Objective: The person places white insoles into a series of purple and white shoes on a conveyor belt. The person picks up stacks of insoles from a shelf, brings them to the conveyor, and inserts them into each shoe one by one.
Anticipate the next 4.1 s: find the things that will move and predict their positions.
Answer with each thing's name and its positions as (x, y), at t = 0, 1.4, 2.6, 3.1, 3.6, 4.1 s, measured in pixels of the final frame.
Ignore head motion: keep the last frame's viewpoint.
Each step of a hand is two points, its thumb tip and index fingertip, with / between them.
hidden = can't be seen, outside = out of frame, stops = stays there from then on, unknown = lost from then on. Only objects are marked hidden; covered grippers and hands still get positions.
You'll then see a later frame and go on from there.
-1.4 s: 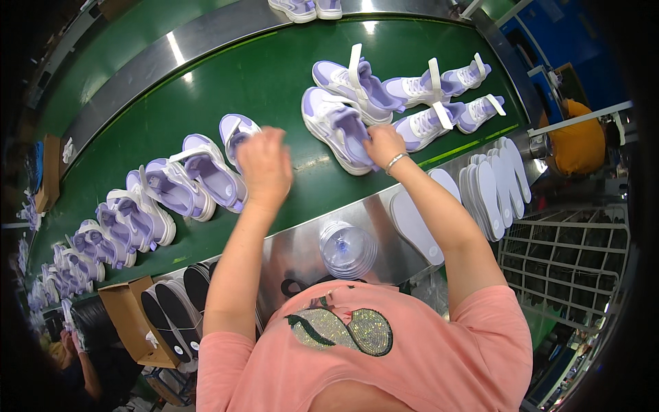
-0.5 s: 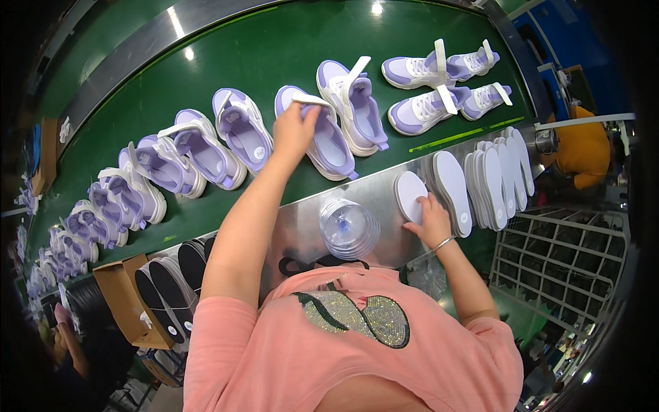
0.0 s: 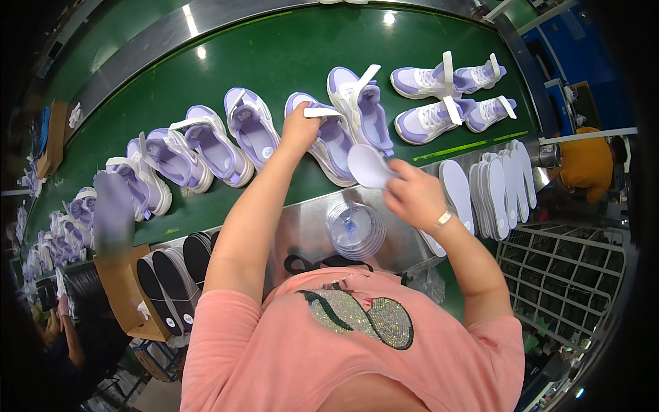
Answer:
purple and white shoe: (322, 139) (318, 140) (300, 129) stops
purple and white shoe: (360, 109) (360, 109) (360, 109) (365, 130) (358, 127) (355, 130)
white insole: (457, 194) (457, 194) (470, 184) (464, 185) (373, 131) hidden
left hand: (317, 112)/(315, 109) (317, 142)/(313, 122) (344, 113)/(343, 83) (362, 112)/(348, 104) (355, 109)/(345, 106) (356, 111)/(347, 106)
right hand: (392, 194)/(394, 189) (324, 160)/(316, 147) (464, 197)/(474, 184) (460, 187)/(459, 190) (388, 147)/(388, 141) (376, 145)/(376, 145)

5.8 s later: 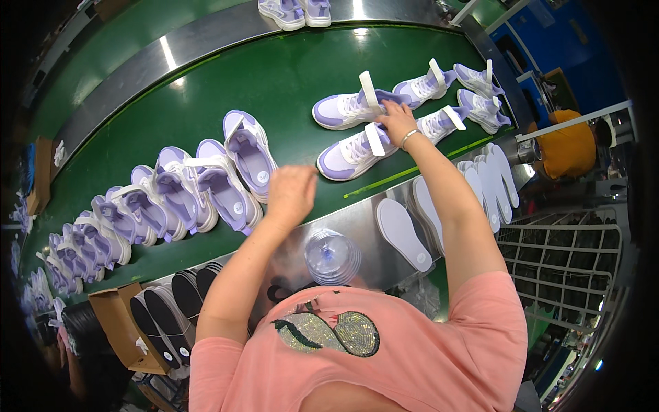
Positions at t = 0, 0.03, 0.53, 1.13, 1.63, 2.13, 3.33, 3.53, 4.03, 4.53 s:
purple and white shoe: (356, 152) (357, 152) (324, 146) (326, 154) (320, 150) (322, 154) (324, 158) (320, 162) (301, 143) (296, 137)
purple and white shoe: (355, 107) (356, 107) (361, 129) (361, 129) (361, 129) (361, 129) (361, 129) (361, 129) (361, 129) (360, 140)
white insole: (403, 234) (403, 234) (403, 234) (402, 207) (331, 148) hidden hidden hidden hidden hidden
white insole: (426, 206) (426, 206) (426, 206) (426, 206) (426, 206) (426, 206) (426, 206) (426, 206) (426, 206) (464, 187)
left hand: (309, 180)/(309, 168) (314, 184)/(314, 173) (336, 152)/(315, 130) (321, 127)/(314, 129) (322, 149)/(316, 132) (323, 156)/(317, 135) (325, 143)/(321, 140) (315, 135)/(321, 142) (292, 119)/(281, 108) (363, 121)/(352, 116)
right hand: (384, 131)/(380, 121) (382, 130)/(379, 121) (381, 178)/(384, 163) (406, 230)/(413, 220) (337, 175)/(338, 166) (335, 171)/(334, 170) (333, 183)/(333, 173) (324, 146)/(322, 157) (392, 184)/(392, 174) (454, 214)/(466, 200)

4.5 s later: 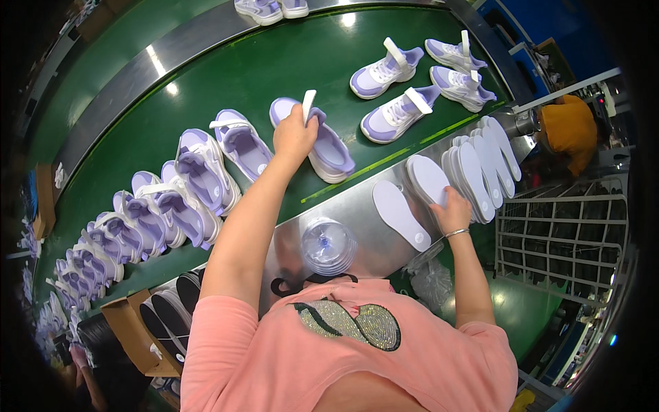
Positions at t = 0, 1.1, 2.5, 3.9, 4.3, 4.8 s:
purple and white shoe: (313, 140) (311, 150) (312, 150) (285, 141) stops
purple and white shoe: (397, 114) (397, 114) (397, 114) (352, 114) (355, 118) (355, 112)
purple and white shoe: (385, 72) (385, 72) (385, 72) (378, 96) stops
white insole: (430, 182) (325, 157) (324, 154) hidden hidden hidden
left hand: (314, 119)/(303, 115) (301, 132)/(291, 133) (301, 130)/(291, 129) (365, 137)/(338, 119) (362, 148)/(342, 134) (366, 132)/(337, 116)
right hand: (434, 207)/(447, 191) (355, 175)/(354, 164) (348, 184)/(339, 175) (398, 135)/(401, 120) (420, 214)/(427, 196) (420, 214)/(429, 196)

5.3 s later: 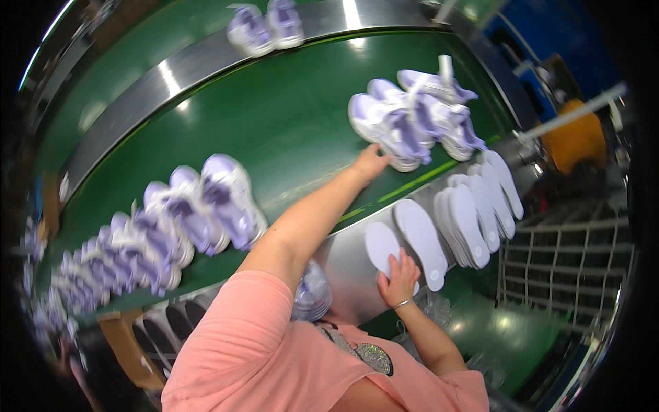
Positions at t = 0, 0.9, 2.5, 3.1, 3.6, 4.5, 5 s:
purple and white shoe: (386, 132) (381, 150) hidden hidden hidden hidden hidden
purple and white shoe: (410, 113) (421, 137) hidden hidden hidden hidden hidden
left hand: (393, 161)/(381, 148) (285, 346)/(281, 334) outside unknown
right hand: (383, 276)/(393, 258) (390, 252)/(399, 235) outside unknown

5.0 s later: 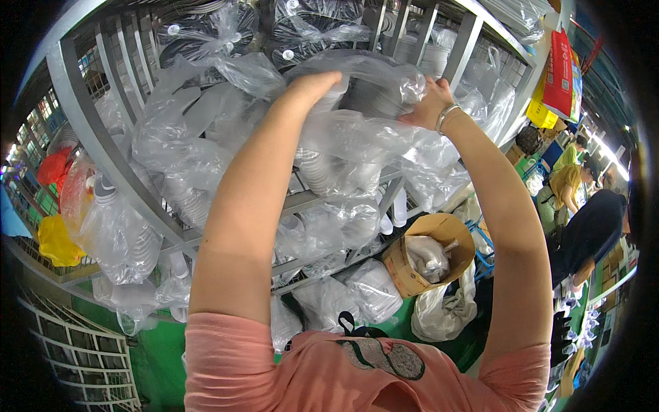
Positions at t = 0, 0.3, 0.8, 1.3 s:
left hand: (344, 77)/(334, 85) (342, 82)/(328, 92) (319, 79)/(310, 95) (325, 80)/(314, 100)
right hand: (401, 123)/(407, 91) (396, 115)/(404, 90) (404, 113)/(394, 87) (408, 106)/(410, 83)

